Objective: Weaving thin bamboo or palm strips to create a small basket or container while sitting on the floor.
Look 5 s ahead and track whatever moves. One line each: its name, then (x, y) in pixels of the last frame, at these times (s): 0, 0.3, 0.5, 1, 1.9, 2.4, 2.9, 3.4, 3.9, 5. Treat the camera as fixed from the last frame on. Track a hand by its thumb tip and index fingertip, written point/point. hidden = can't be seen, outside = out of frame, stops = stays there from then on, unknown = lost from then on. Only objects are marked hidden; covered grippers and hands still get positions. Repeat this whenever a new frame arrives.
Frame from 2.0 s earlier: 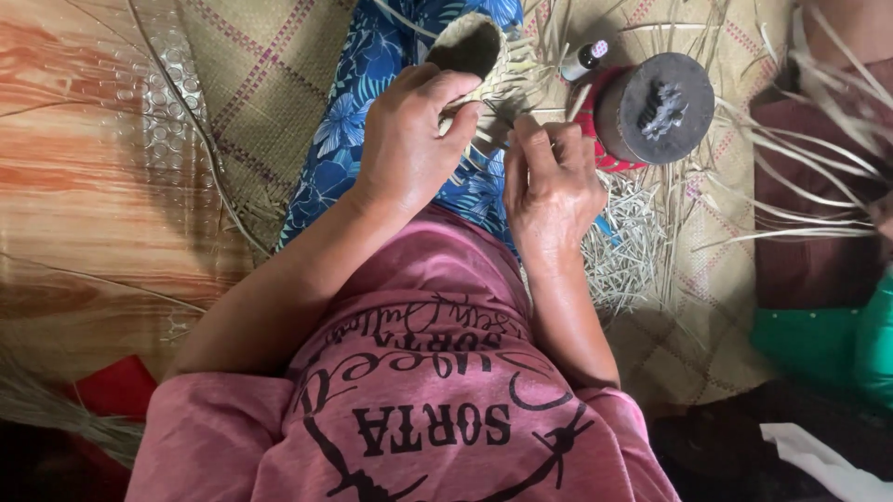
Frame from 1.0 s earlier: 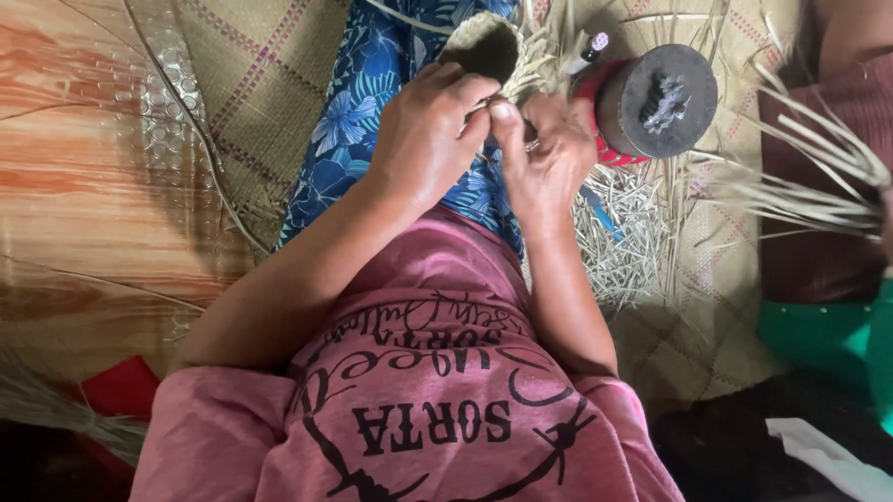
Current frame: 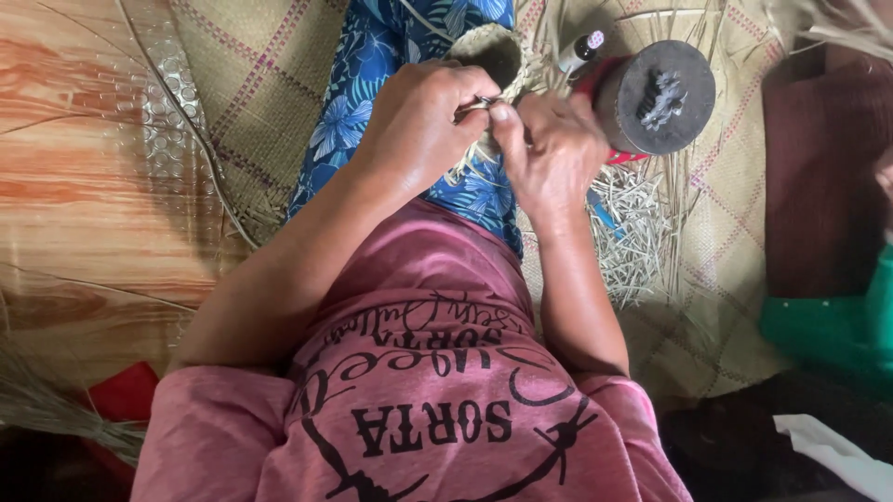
small woven palm basket: (488, 78) (494, 70) (497, 74) (483, 71) (497, 81) (495, 86) (488, 77) (483, 78) (480, 68) (475, 98)
metal weaving awl with dark handle: hidden hidden hidden hidden hidden hidden (529, 127) (528, 130) (516, 164) (513, 133)
left hand: (485, 113)/(493, 98) (477, 107)/(490, 95) (480, 111)/(494, 101) (476, 94)/(477, 88) (481, 100)/(495, 96) (482, 100)/(493, 94) (477, 119)/(487, 104) (491, 128)/(484, 124) (481, 103)/(479, 101) (456, 101)/(469, 95)
right hand: (498, 100)/(515, 134) (515, 104)/(522, 144) (493, 99)/(530, 118) (586, 114)/(558, 122) (531, 114)/(530, 141) (602, 121)/(592, 131) (504, 129)/(498, 128) (501, 136)/(498, 134) (490, 171)/(491, 171) (523, 154)/(521, 133)

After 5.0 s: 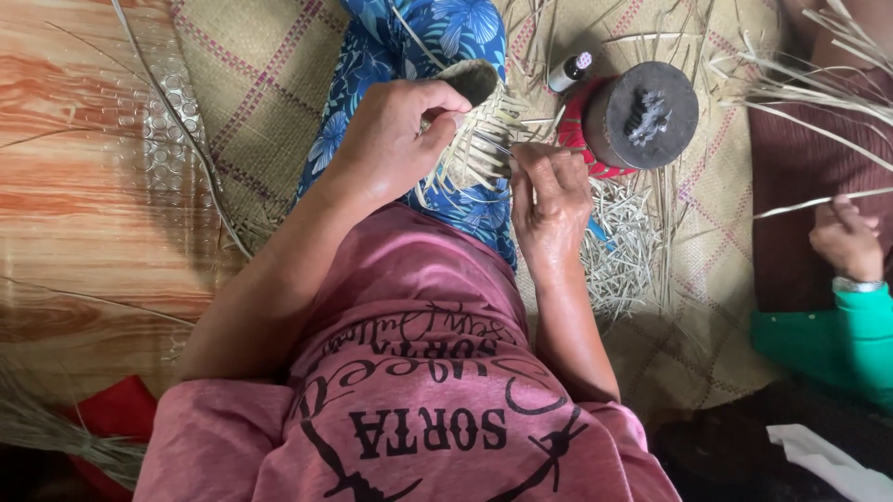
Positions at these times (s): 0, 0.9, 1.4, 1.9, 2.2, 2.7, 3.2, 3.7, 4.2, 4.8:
small woven palm basket: (472, 117) (479, 127) (473, 116) (469, 115) (467, 117) (469, 118) (482, 115) (480, 93) (484, 119) (480, 126)
metal weaving awl with dark handle: (508, 149) (516, 148) (508, 137) (504, 141) (502, 144) (497, 144) (517, 138) (575, 126) (575, 126) (515, 156)
left hand: (454, 120)/(466, 114) (453, 124)/(468, 120) (456, 132)/(451, 135) (448, 154)/(457, 147) (431, 138)/(438, 137) (439, 114)/(439, 96) (473, 132)/(479, 115) (489, 136)/(496, 124) (492, 150)/(498, 142) (468, 126)/(476, 116)
right hand: (518, 169)/(515, 149) (499, 155)/(505, 147) (498, 141)/(498, 136) (493, 143)/(494, 142) (489, 144)/(491, 143) (492, 150)/(496, 148) (510, 137)/(514, 128) (498, 140)/(500, 139) (508, 158)/(504, 163) (511, 153)/(511, 141)

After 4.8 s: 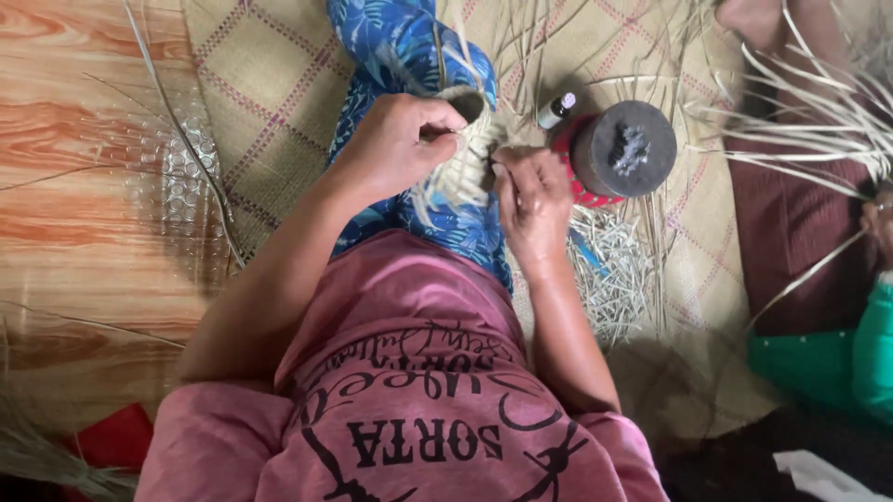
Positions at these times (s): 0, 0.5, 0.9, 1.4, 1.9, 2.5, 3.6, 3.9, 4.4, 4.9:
small woven palm basket: (466, 139) (448, 127) (449, 124) (440, 122) (438, 120) (439, 119) (442, 118) stops
metal weaving awl with dark handle: (494, 159) (467, 143) (467, 139) (457, 141) (453, 142) (452, 144) (460, 136) (461, 138) (464, 138) (468, 137)
left hand: (454, 139)/(462, 130) (423, 124)/(443, 94) (423, 120)/(447, 85) (431, 142)/(429, 143) (409, 126)/(417, 119) (409, 125)/(397, 103) (409, 128)/(405, 131) (397, 114)/(409, 102) (417, 104)/(422, 91) (404, 114)/(415, 95)
right hand: (495, 164)/(494, 153) (470, 156)/(475, 141) (473, 153)/(475, 137) (459, 148)/(462, 139) (455, 150)/(458, 141) (455, 158)/(459, 142) (464, 146)/(466, 131) stops

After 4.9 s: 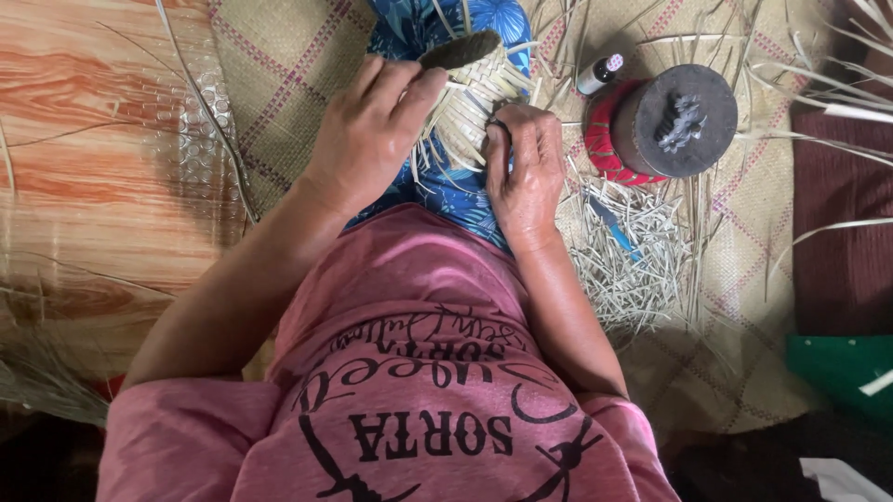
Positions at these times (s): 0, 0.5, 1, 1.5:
metal weaving awl with dark handle: (495, 123) (494, 124) (482, 135) (481, 134)
left hand: (426, 88)/(438, 68) (427, 79)/(436, 67) (430, 99)/(431, 85) (439, 118)/(436, 107)
right hand: (492, 130)/(497, 115) (493, 130)/(496, 116) (480, 144)/(484, 127) (480, 144)/(487, 126)

